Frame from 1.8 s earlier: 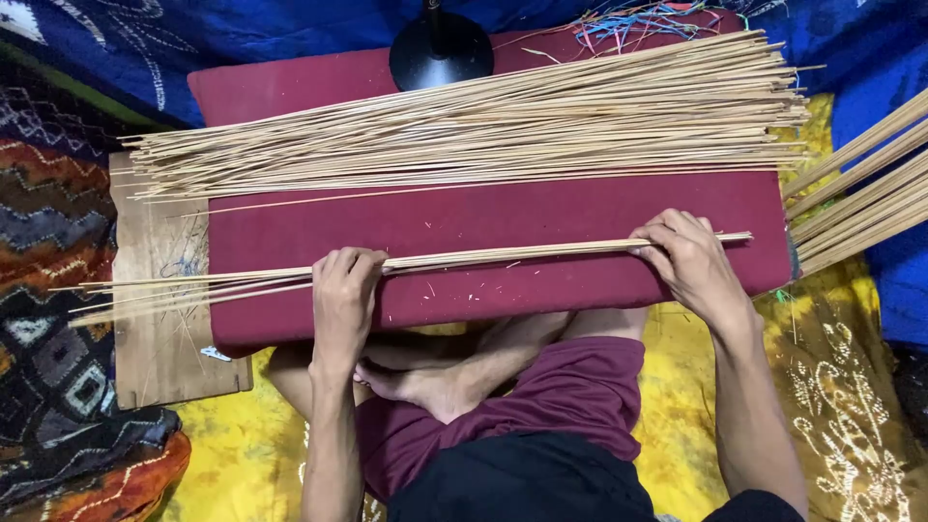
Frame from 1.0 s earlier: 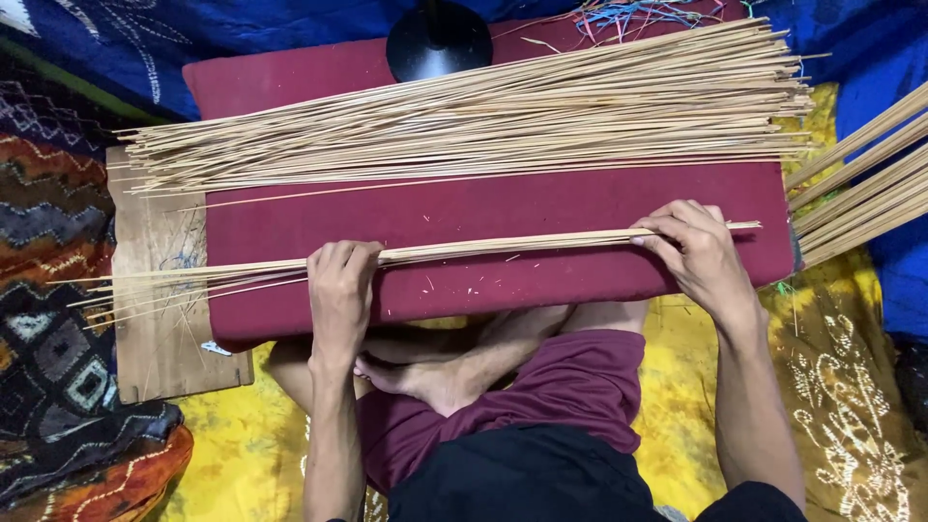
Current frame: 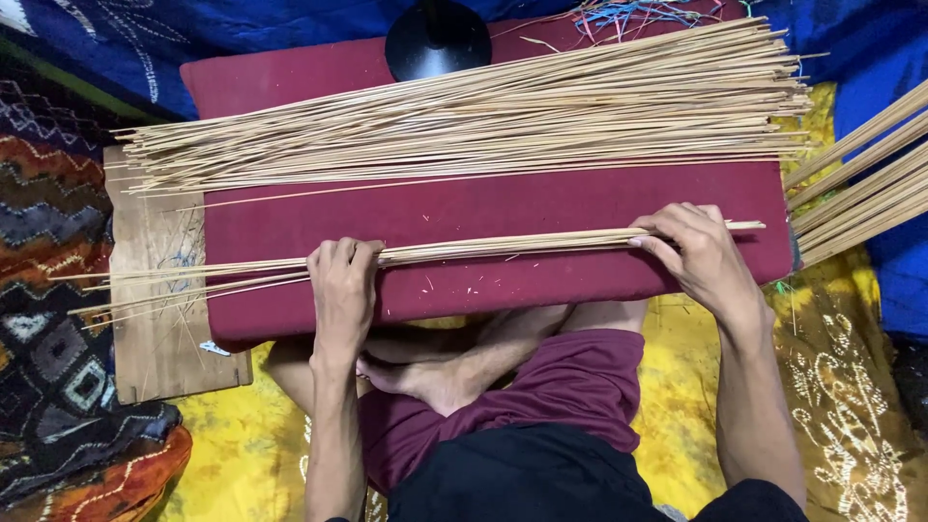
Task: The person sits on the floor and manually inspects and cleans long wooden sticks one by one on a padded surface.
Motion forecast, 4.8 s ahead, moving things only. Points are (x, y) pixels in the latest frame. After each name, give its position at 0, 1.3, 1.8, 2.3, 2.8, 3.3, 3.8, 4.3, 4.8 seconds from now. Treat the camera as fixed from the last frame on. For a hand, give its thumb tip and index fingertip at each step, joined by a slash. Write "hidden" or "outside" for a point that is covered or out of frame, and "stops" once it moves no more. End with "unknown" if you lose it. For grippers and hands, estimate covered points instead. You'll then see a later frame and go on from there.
long thin wooden stick: (478, 175) (478, 175) (478, 175) (478, 175) (478, 175) (478, 175) (478, 175) (478, 175) (596, 172)
left hand: (374, 257)/(381, 240) (386, 260)/(386, 247) (386, 263)/(387, 248) (394, 263)/(392, 250) (400, 262)/(394, 250) (395, 262)/(391, 247) (408, 266)/(393, 235) (395, 217)/(383, 200) (332, 194)/(353, 187)
right hand: (633, 247)/(633, 230) (637, 243)/(631, 229) (636, 242)/(634, 229) (639, 245)/(638, 230) (643, 241)/(640, 228) (644, 240)/(636, 225) (624, 260)/(629, 216) (572, 173)/(572, 160) (632, 162)/(644, 165)

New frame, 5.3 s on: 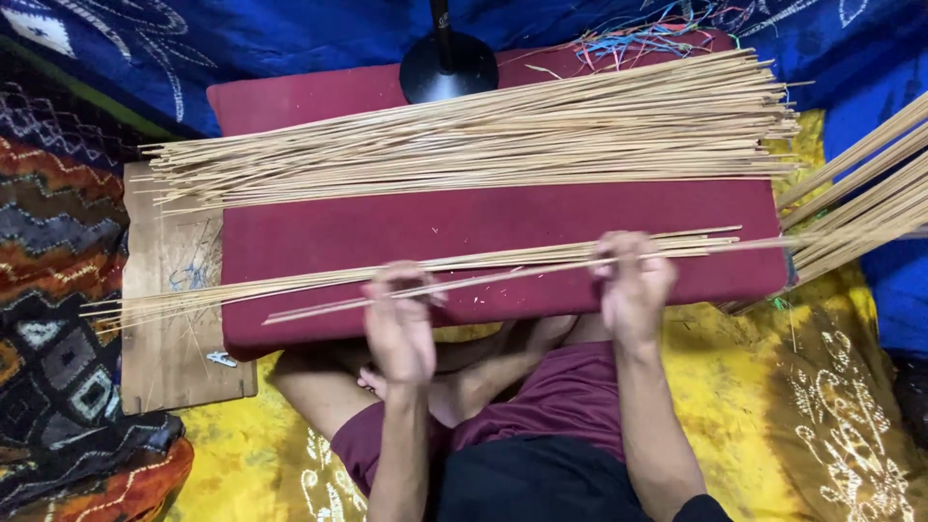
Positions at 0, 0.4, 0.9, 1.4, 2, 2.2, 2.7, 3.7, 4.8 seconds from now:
long thin wooden stick: (624, 260) (710, 266) (718, 276) (705, 297) (699, 284) (698, 282) (694, 283) (686, 290) (680, 284)
left hand: (364, 283)/(417, 271) (378, 286)/(404, 282) (410, 293)/(445, 302) (407, 295)/(446, 305) (421, 297)/(449, 310) (414, 295)/(447, 293) (424, 293)/(450, 300) (442, 292)/(450, 306) (424, 283)/(443, 278)
right hand: (620, 231)/(609, 251) (606, 256)/(589, 269) (546, 286)/(530, 299) (551, 287)/(530, 295) (560, 277)/(537, 287) (557, 275)/(536, 287) (541, 278)/(523, 288) (525, 292)/(506, 304) (531, 280)/(512, 289)

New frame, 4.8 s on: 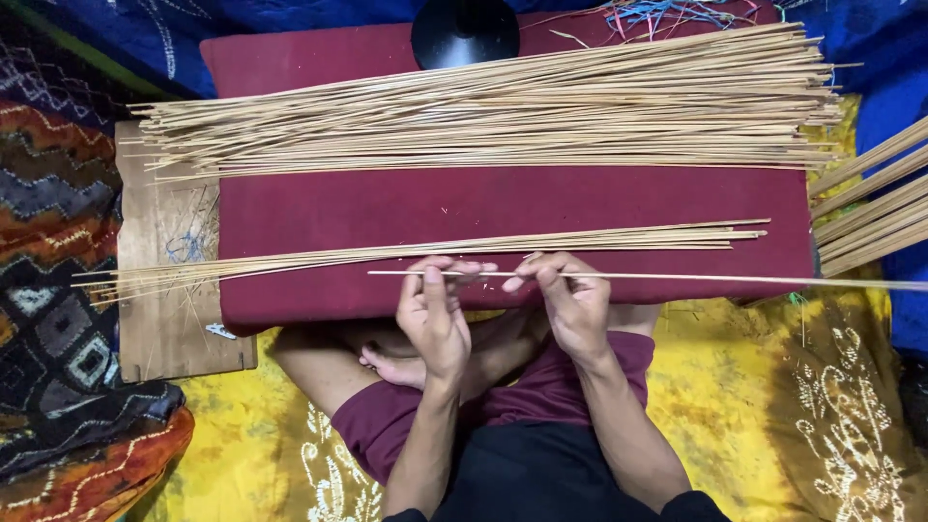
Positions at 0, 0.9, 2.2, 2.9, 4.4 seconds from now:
long thin wooden stick: (703, 277) (690, 270) (639, 286) (616, 282) (548, 263)
left hand: (429, 265)/(450, 259) (459, 272)/(445, 265) (449, 268)/(432, 276) (430, 270)/(427, 269) (439, 271)/(416, 265)
right hand: (543, 265)/(522, 274) (543, 268)/(523, 278) (516, 284)/(508, 288) (515, 287)/(502, 277) (552, 249)/(549, 236)

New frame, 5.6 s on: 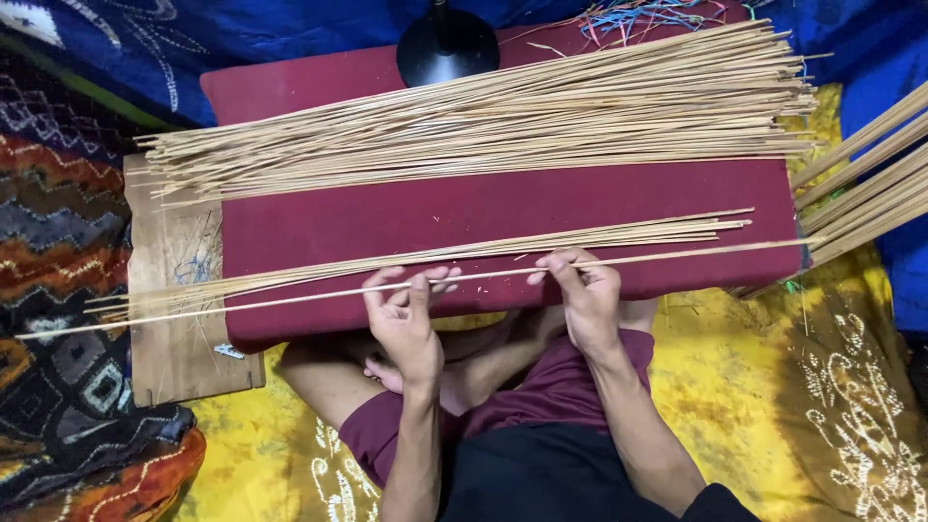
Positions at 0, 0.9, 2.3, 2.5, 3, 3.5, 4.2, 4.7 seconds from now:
long thin wooden stick: (428, 281) (391, 291) (274, 308) (244, 307) (237, 316) (210, 317) (309, 286) hidden
left hand: (416, 275)/(396, 270) (453, 278)/(430, 271) (413, 282)/(418, 283) (424, 278)/(428, 278) (441, 282)/(453, 282) (468, 282)/(478, 289) (440, 279)/(439, 269) (374, 269)/(362, 247)
right hand: (554, 258)/(540, 267) (535, 276)/(533, 285) (546, 270)/(535, 280) (542, 271)/(533, 281) (567, 265)/(553, 264) (531, 288)/(527, 277) (593, 259)/(597, 259) (646, 247)/(653, 217)

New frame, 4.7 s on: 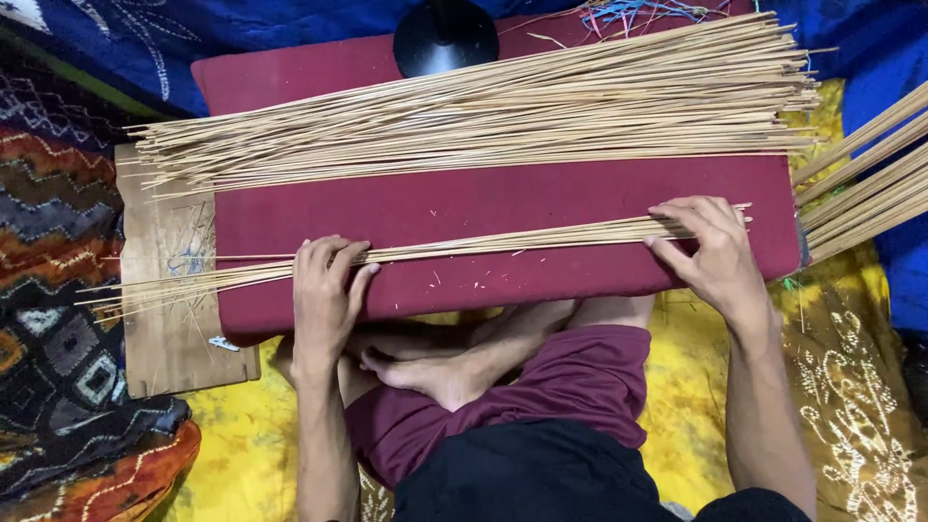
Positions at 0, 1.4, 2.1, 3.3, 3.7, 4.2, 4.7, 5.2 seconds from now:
small bundle of wooden sticks: (423, 251) (428, 253) (414, 260) (443, 274) (438, 277) (454, 269) stops
left hand: (375, 266)/(363, 243) (550, 244)/(516, 235) (581, 262)/(555, 250) (364, 262)/(351, 280) (367, 264)/(350, 285) (398, 281)/(378, 264) (475, 266)/(451, 267) (481, 269)/(460, 272)
right hand: (649, 246)/(656, 216) (840, 177)/(779, 148) (805, 199)/(670, 168) (723, 222)/(732, 234) (723, 223)/(731, 242) (753, 208)/(756, 245) (691, 226)/(700, 236) (615, 267)/(597, 266)

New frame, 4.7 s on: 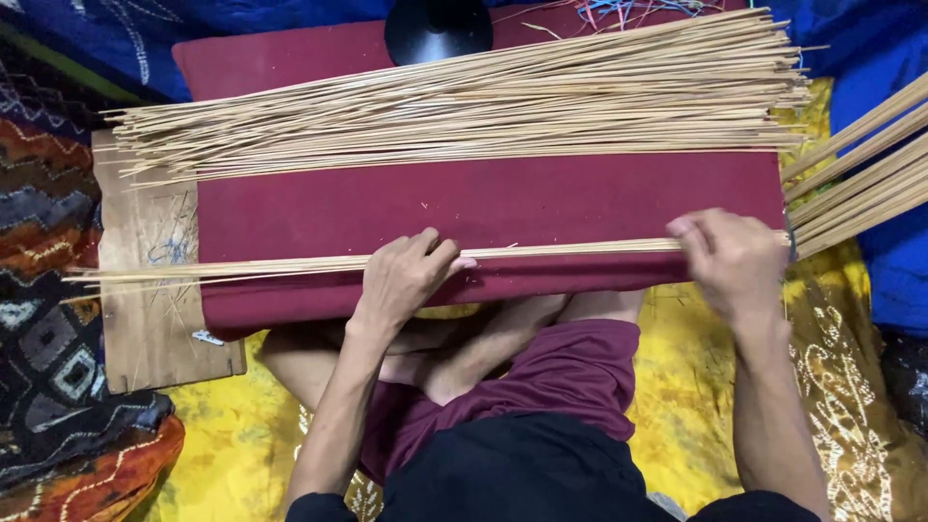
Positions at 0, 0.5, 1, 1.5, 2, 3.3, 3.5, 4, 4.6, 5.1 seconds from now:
small bundle of wooden sticks: (432, 258) (438, 261) (440, 263) (431, 266) (474, 258) (466, 257) stops
long thin wooden stick: hidden hidden hidden hidden hidden hidden hidden (497, 148) (603, 233) (662, 260)
left hand: (463, 254)/(439, 254) (469, 257)/(448, 260) (475, 260)/(455, 262) (484, 265)/(463, 266) (367, 243)/(350, 267) (367, 221)/(356, 227) (391, 193)/(379, 190) (332, 162)/(352, 151) (347, 249)/(387, 253) (437, 270)/(470, 281)
right hand: (680, 216)/(688, 226) (603, 255)/(586, 254) (564, 277)/(587, 242) (540, 273)/(562, 266) (571, 249)/(593, 249) (568, 193)/(577, 178) (546, 143)/(547, 127) (568, 150)/(571, 147) (656, 208)/(623, 228) (543, 255)/(527, 273)

